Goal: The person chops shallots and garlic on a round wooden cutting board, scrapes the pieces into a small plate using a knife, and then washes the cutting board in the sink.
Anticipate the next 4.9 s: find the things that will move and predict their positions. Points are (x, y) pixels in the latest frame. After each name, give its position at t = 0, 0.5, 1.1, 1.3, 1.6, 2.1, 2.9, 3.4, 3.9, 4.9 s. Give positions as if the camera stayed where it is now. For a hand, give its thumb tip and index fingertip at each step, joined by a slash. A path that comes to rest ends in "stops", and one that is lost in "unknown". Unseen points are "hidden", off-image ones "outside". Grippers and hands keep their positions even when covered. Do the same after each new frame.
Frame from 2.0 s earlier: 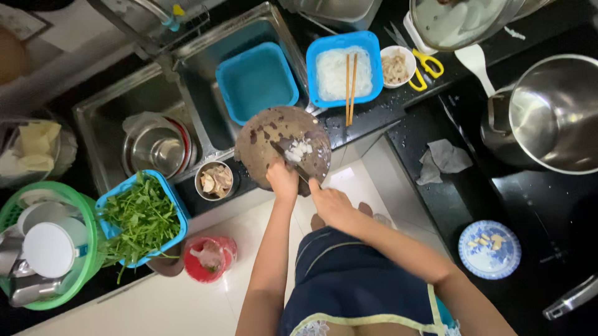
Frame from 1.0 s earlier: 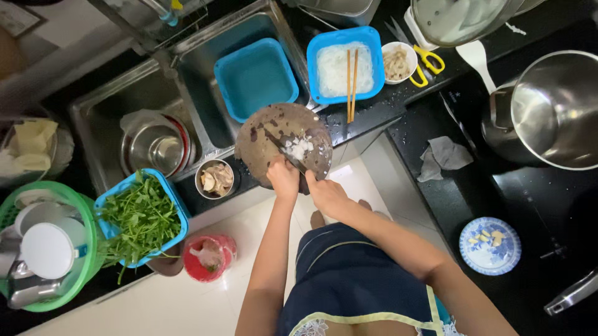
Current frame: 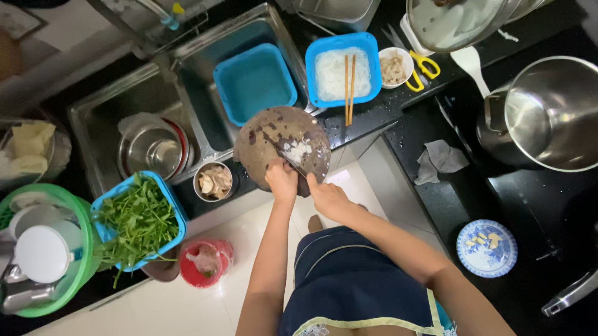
large knife with wooden handle: (300, 170) (303, 176) (299, 170) (307, 172) (305, 177) (306, 173) (306, 177) (307, 178) (305, 175) (338, 171)
chopped shallot: (295, 151) (296, 152) (295, 149) (297, 151) (295, 152) (296, 150) (296, 149) (296, 148) (296, 148) (307, 150)
left hand: (285, 164)/(285, 162) (285, 165)/(285, 163) (285, 164)/(285, 163) (285, 163)/(285, 161) (284, 163)/(285, 162) (284, 163)/(286, 159) (283, 162)/(284, 160) (283, 162)/(284, 159) (284, 163)/(283, 162) (311, 174)/(313, 160)
right hand: (320, 194)/(314, 179) (322, 200)/(315, 182) (318, 197)/(310, 178) (320, 194)/(314, 176) (324, 200)/(315, 179) (321, 196)/(315, 179) (323, 199)/(315, 178) (323, 201)/(317, 181) (320, 198)/(312, 175) (344, 187)/(339, 167)

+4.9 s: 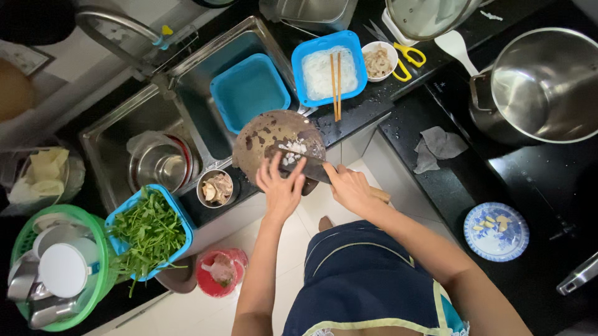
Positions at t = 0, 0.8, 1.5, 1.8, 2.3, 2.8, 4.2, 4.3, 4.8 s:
large knife with wooden handle: (327, 170) (346, 180) (331, 165) (337, 158) (335, 176) (331, 189) (461, 270) stops
chopped shallot: (293, 152) (296, 159) (296, 159) (296, 159) (291, 157) (297, 157) (489, 242) (488, 238) (487, 236)
left hand: (299, 175)/(301, 162) (281, 157)/(276, 150) (278, 167)/(276, 159) (279, 168)/(275, 157) (296, 173)/(273, 155) (301, 173)/(284, 151) (460, 238)/(478, 227) (460, 234)/(478, 224) (471, 230)/(489, 223)
right hand: (334, 185)/(326, 165) (359, 203)/(355, 181) (341, 177)/(337, 164) (346, 174)/(343, 162) (337, 183)/(338, 185) (328, 194)/(328, 197) (455, 273)/(449, 269) (457, 274)/(451, 268) (458, 274)/(459, 270)

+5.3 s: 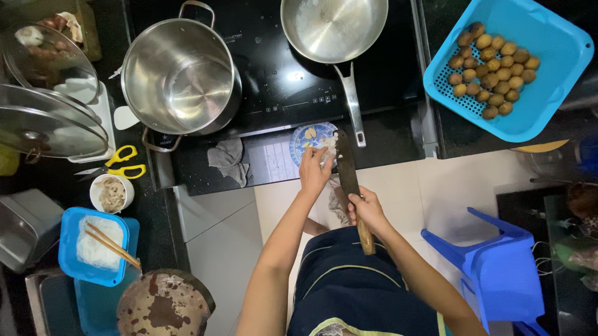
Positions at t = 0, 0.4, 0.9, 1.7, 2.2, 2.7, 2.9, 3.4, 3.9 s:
large knife with wooden handle: (350, 187) (359, 193) (367, 196) (368, 193) (369, 191) (349, 185) (318, 199) (234, 294) (196, 316)
handful of peeled garlic cloves: (306, 147) (306, 147) (306, 147) (308, 139) (314, 147) (282, 167) (235, 220) (177, 331) outside
left hand: (328, 157)/(328, 148) (328, 175)/(344, 150) (321, 150)/(320, 144) (314, 148)/(316, 142) (320, 151)/(314, 146) (283, 166)/(282, 163) (236, 217)/(234, 212) (187, 319)/(181, 319) (189, 323)/(180, 333)
right hand: (349, 195)/(347, 195) (357, 200)/(355, 199) (369, 208)/(365, 210) (371, 207)/(365, 204) (375, 205)/(369, 202) (356, 198)/(357, 202) (328, 211)/(328, 213) (248, 297)/(250, 291) (214, 319)/(196, 305)

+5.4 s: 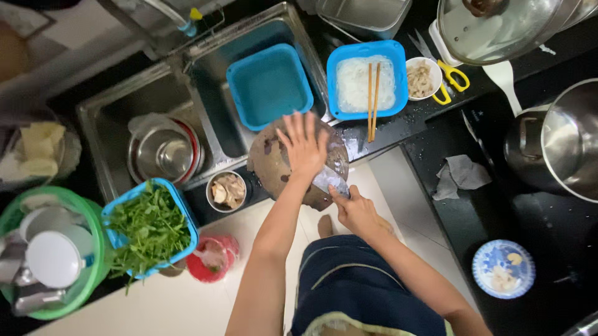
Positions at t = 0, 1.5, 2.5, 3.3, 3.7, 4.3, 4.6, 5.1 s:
large knife with wooden handle: (335, 185) (343, 203) (322, 199) (327, 208) (330, 213) (354, 212) (403, 244) (444, 288)
few peeled garlic cloves: (515, 258) (515, 258) (515, 258) (515, 258) (515, 258) (515, 258) (515, 258) (499, 255)
left hand: (323, 130)/(305, 110) (319, 172)/(318, 168) (311, 147)/(292, 128) (276, 177)/(272, 171) (299, 181)/(299, 177) (305, 172)/(303, 165) (414, 201)/(420, 194) (494, 265)/(511, 271)
right hand: (339, 203)/(328, 189) (352, 211)/(344, 199) (326, 217)/(317, 202) (333, 216)/(325, 206) (335, 218)/(327, 208) (361, 223)/(352, 209) (404, 262)/(402, 246) (435, 301)/(441, 287)

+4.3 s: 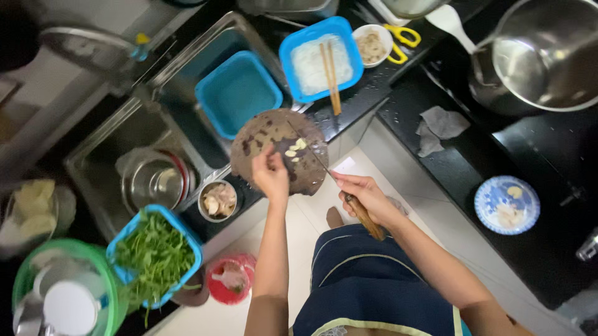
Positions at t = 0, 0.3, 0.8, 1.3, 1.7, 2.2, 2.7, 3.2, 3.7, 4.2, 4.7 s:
large knife with wooden handle: (332, 175) (388, 194) (440, 225) (436, 217) (429, 218) (393, 190) (319, 185) (313, 182) (315, 178) (313, 170) (319, 181)
few peeled garlic cloves: (515, 191) (515, 191) (493, 185) (475, 186) (406, 179) (298, 168) (282, 183) (254, 160) (256, 156) (257, 153) (259, 149)
left hand: (278, 154)/(274, 148) (382, 147)/(385, 139) (487, 194)/(504, 194) (479, 192)/(488, 190) (485, 192)/(496, 187) (307, 170)/(301, 167) (285, 188)/(273, 176) (257, 159)/(250, 154) (274, 135)/(249, 124) (284, 134)/(260, 123) (264, 153)/(258, 146)
right hand: (340, 183)/(331, 175) (393, 210)/(388, 196) (435, 240)/(438, 225) (433, 233)/(432, 219) (426, 235)/(426, 220) (397, 204)/(391, 192) (326, 200)/(318, 185) (323, 199)/(313, 189) (323, 195)/(314, 184) (325, 189)/(315, 177) (328, 186)/(319, 179)

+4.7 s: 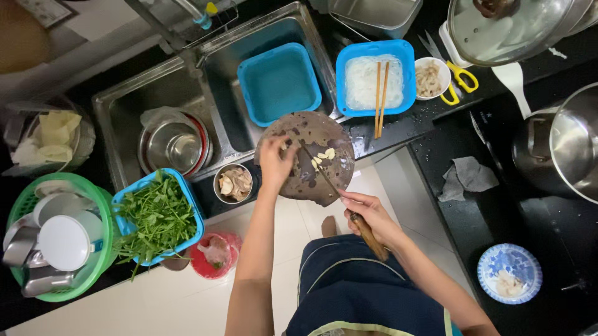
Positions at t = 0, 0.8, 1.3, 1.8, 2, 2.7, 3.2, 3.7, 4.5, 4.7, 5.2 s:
large knife with wooden handle: (337, 193) (345, 198) (348, 200) (326, 195) (325, 196) (331, 200) (336, 193) (344, 191) (351, 199) (352, 193) (345, 197)
few peeled garlic cloves: (287, 143) (292, 166) (296, 181) hidden hidden hidden (315, 169) (316, 168) (318, 166) (319, 166) hidden
left hand: (291, 148)/(287, 139) (316, 177)/(311, 167) (302, 179)/(298, 172) (274, 177)/(262, 163) (272, 148)/(247, 137) (319, 143)/(303, 125) (288, 164)/(284, 159) (311, 171)/(311, 163) (324, 165)/(318, 153) (322, 165)/(318, 155) (318, 168)/(317, 164)
right hand: (345, 202)/(337, 192) (355, 200)/(347, 192) (349, 206)/(343, 193) (330, 211)/(324, 198) (326, 213)/(319, 200) (329, 212)/(324, 199) (342, 200)/(334, 190) (352, 198)/(344, 188) (353, 204)/(348, 191) (354, 205)/(352, 189) (350, 219)/(350, 193)

